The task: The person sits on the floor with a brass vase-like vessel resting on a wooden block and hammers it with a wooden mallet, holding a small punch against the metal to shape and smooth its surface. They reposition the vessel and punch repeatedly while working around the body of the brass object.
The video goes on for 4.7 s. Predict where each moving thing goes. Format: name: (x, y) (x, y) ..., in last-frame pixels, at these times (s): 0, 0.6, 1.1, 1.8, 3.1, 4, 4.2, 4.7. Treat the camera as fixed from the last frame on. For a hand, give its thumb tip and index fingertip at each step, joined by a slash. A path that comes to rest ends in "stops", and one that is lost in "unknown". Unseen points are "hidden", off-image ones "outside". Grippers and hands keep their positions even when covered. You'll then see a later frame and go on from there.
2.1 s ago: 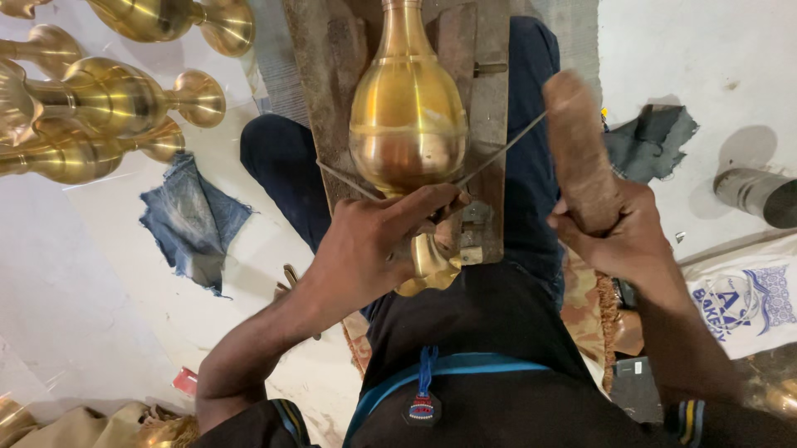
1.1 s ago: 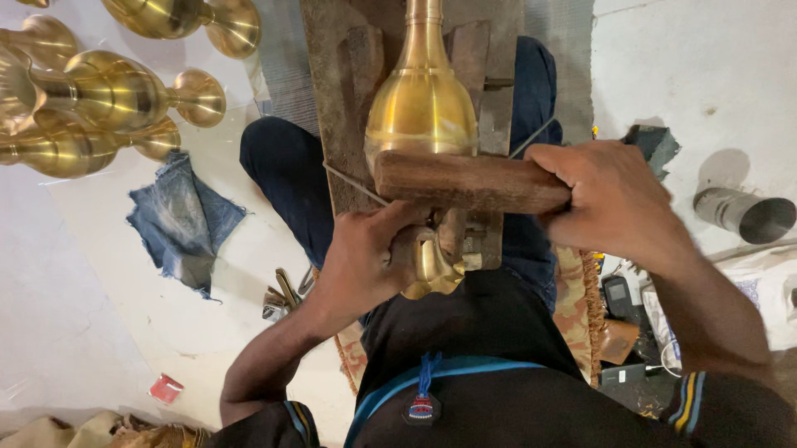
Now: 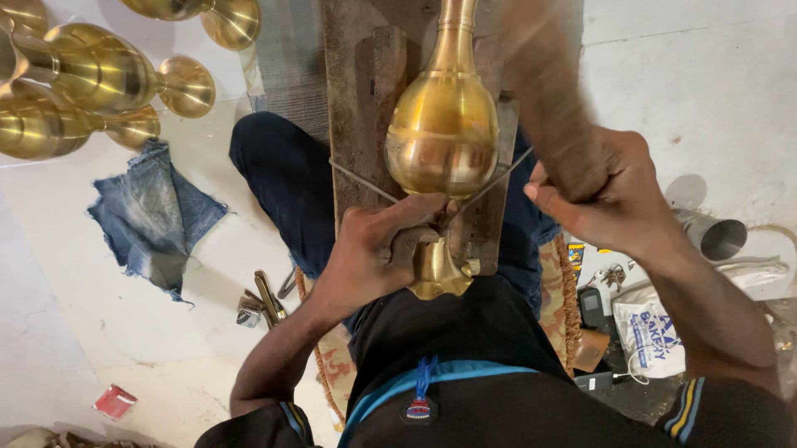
wooden mallet stick: (552, 100) (517, 136) (493, 105) (406, 330) (546, 187) (490, 185) (471, 191) (531, 136)
small metal punch: (446, 215) (436, 218) (420, 216) (369, 208) (477, 206) (453, 216) (456, 215) (462, 212)
brass vase with fluted rim: (442, 134) (442, 134) (442, 134) (426, 143) (437, 133) stops
left hand: (415, 254)/(435, 207) (389, 250)/(435, 196) (385, 245)/(413, 201) (381, 225)/(366, 192) (436, 258)/(482, 186) (425, 248)/(458, 194) (428, 262)/(448, 206) (424, 252)/(461, 194)
right hand: (523, 207)/(528, 191) (515, 205)/(515, 189) (521, 206)/(517, 182) (460, 339)/(449, 292) (528, 233)/(541, 214) (551, 219)/(543, 193) (538, 224)/(532, 185) (521, 200)/(529, 190)

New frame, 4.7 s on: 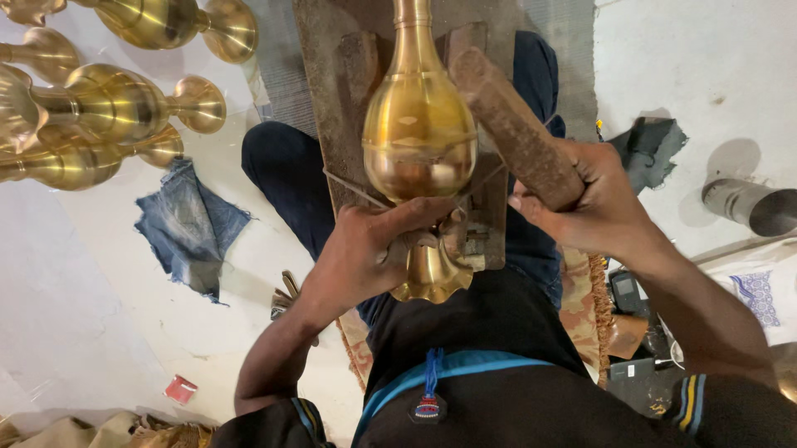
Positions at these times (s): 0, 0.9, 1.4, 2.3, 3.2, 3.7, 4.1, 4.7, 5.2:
wooden mallet stick: (518, 131) (466, 151) (495, 192) (398, 305) (563, 190) (587, 156) (502, 165) (455, 186) (469, 186)
small metal punch: (448, 219) (428, 217) (396, 213) (341, 207) (445, 213) (450, 214) (442, 214) hidden hidden
left hand: (414, 262)/(444, 201) (404, 260)/(420, 217) (392, 263)/(425, 213) (357, 223)/(334, 190) (419, 239)/(438, 194) (416, 235)/(449, 197) (428, 253)/(441, 203) (417, 254)/(422, 203) (386, 256)/(423, 197)
right hand: (512, 202)/(521, 189) (505, 211)/(495, 188) (557, 223)/(544, 199) (464, 314)/(441, 277) (520, 248)/(542, 243) (565, 236)/(580, 214) (550, 229)/(560, 208) (566, 222)/(536, 183) (567, 216)/(551, 186)

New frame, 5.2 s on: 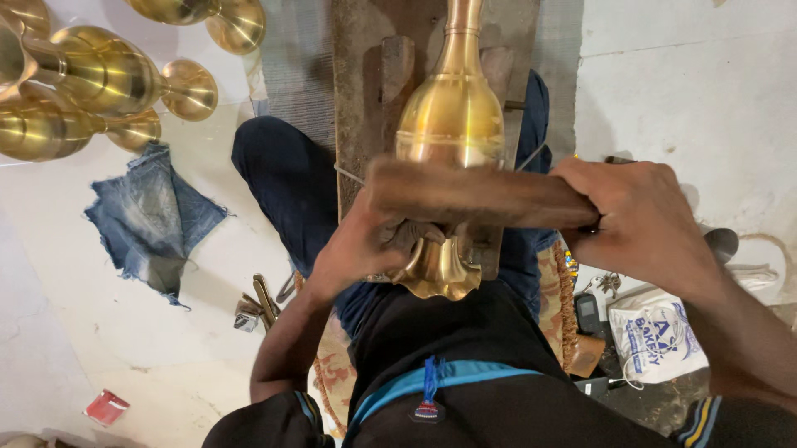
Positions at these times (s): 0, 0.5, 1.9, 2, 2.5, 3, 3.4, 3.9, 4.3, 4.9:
wooden mallet stick: (483, 195) (441, 149) (543, 178) (547, 181) (569, 170) (497, 149) (454, 176) (448, 179) (584, 233) (525, 161)
small metal punch: hidden (437, 211) (435, 218) (459, 214) (481, 212) (467, 208) (444, 206) (413, 203) (389, 200) (415, 239)
left hand: (406, 254)/(453, 198) (402, 255)/(426, 204) (441, 242)/(441, 206) (440, 243)/(454, 196) (446, 248)/(480, 194) (443, 261)/(458, 194) (440, 262)/(455, 197) (417, 230)/(430, 205) (396, 218)/(382, 189) (425, 236)/(408, 224)
right hand: (573, 230)/(562, 201) (536, 212)/(522, 182) (506, 254)/(507, 248) (507, 250)/(512, 251) (535, 244)/(544, 229) (545, 225)/(545, 203) (525, 217)/(528, 192) (527, 221)/(522, 191) (485, 235)/(507, 229) (465, 270)/(486, 226)

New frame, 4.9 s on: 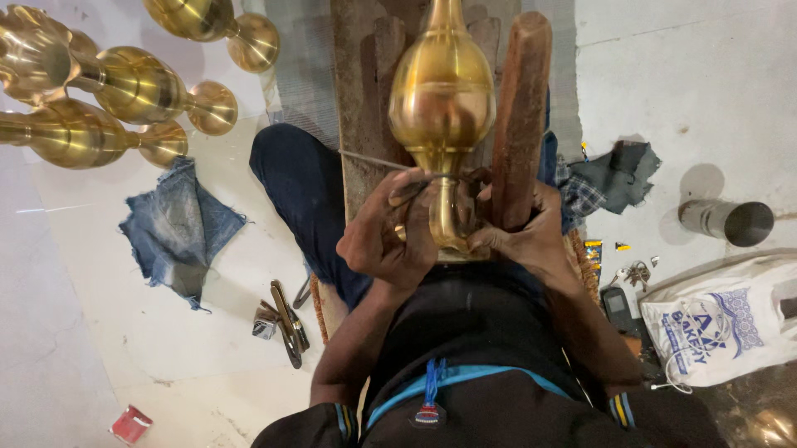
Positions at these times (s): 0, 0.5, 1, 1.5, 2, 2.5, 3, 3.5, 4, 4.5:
wooden mallet stick: (519, 124) (572, 134) (567, 174) (534, 171) (539, 172) (611, 112) (607, 114) (531, 146) (526, 161) (543, 146)
small metal punch: (408, 190) (412, 138) (510, 117) (528, 132) (533, 125) (539, 118) (535, 116) (522, 120) (512, 130) (505, 125)
brass vase with fluted rim: (442, 95) (444, 75) stops
left hand: (419, 190)/(399, 173) (423, 153)/(411, 121) (464, 128)/(515, 104) (469, 135)/(527, 116) (479, 141)/(523, 117) (489, 151)/(534, 94) (479, 152)/(533, 96) (473, 160)/(521, 99) (455, 150)/(517, 111) (457, 155)/(510, 110)
right hand: (469, 241)/(488, 196) (484, 231)/(506, 212) (521, 234)/(527, 223) (530, 227)/(549, 217) (565, 227)/(575, 219) (577, 182)/(603, 200) (569, 189)/(582, 186) (578, 209)/(594, 195) (549, 218)/(565, 211) (593, 198)/(602, 183)

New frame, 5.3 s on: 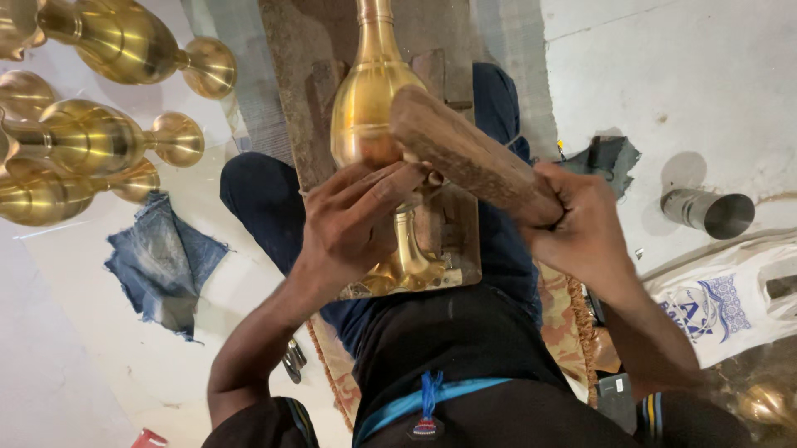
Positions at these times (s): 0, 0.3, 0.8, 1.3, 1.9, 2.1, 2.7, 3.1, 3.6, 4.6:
wooden mallet stick: (477, 157) (522, 149) (467, 145) (427, 113) (449, 113) (458, 88) (394, 128) (355, 119) (384, 115) (359, 141)
small metal punch: (428, 179) (437, 183) (427, 174) (418, 166) (378, 173) (377, 179) (372, 177) (368, 175) (364, 173) hidden
left hand: (390, 206)/(416, 161) (389, 202)/(428, 169) (389, 211)/(403, 176) (390, 217)/(396, 161) (364, 189)/(365, 163) (373, 184)/(367, 162) (377, 188)/(368, 162) (368, 186)/(352, 163) (361, 173)/(350, 160) (371, 178)/(358, 161)
right hand: (526, 225)/(520, 200) (523, 215)/(533, 199) (546, 190)/(546, 162) (505, 182)/(508, 167) (493, 179)/(500, 158) (485, 172)/(495, 148) (517, 166)/(501, 126) (463, 187)/(457, 141) (485, 173)/(474, 130) (479, 155)/(467, 114)

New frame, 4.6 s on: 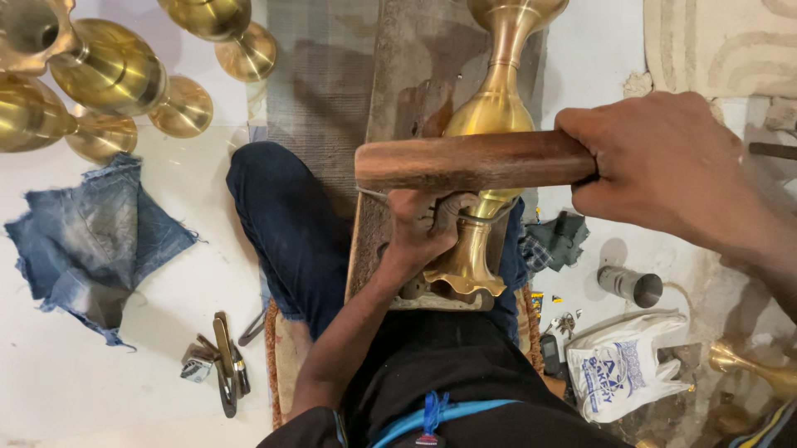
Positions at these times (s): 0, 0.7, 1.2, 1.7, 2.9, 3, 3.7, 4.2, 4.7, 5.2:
wooden mallet stick: (476, 162) (475, 155) (437, 285) (578, 213) (524, 224) (516, 227) (546, 204) (599, 184) (542, 197) (565, 189)
small metal punch: hidden hidden (395, 180) (465, 208) (554, 218) (552, 219) (544, 209) (525, 206) (531, 213) (534, 208)
brass vase with fluted rim: (489, 127) (489, 127) (489, 127) (493, 145) (491, 155) stops
left hand: (463, 196)/(470, 178) (462, 205)/(475, 173) (408, 186)/(376, 159) (475, 229)/(459, 183) (503, 214)/(562, 201) (500, 218)/(561, 202) (502, 225)/(537, 203) (476, 240)/(518, 200) (476, 227)/(536, 200) (483, 223)/(537, 198)
right hand: (591, 196)/(592, 164) (592, 184)/(589, 147) (512, 302)/(500, 261) (500, 272)/(508, 269) (520, 280)/(536, 265) (522, 281)/(536, 263) (571, 272)/(581, 248) (586, 244)/(596, 234) (535, 269)/(548, 255) (576, 253)/(594, 230)

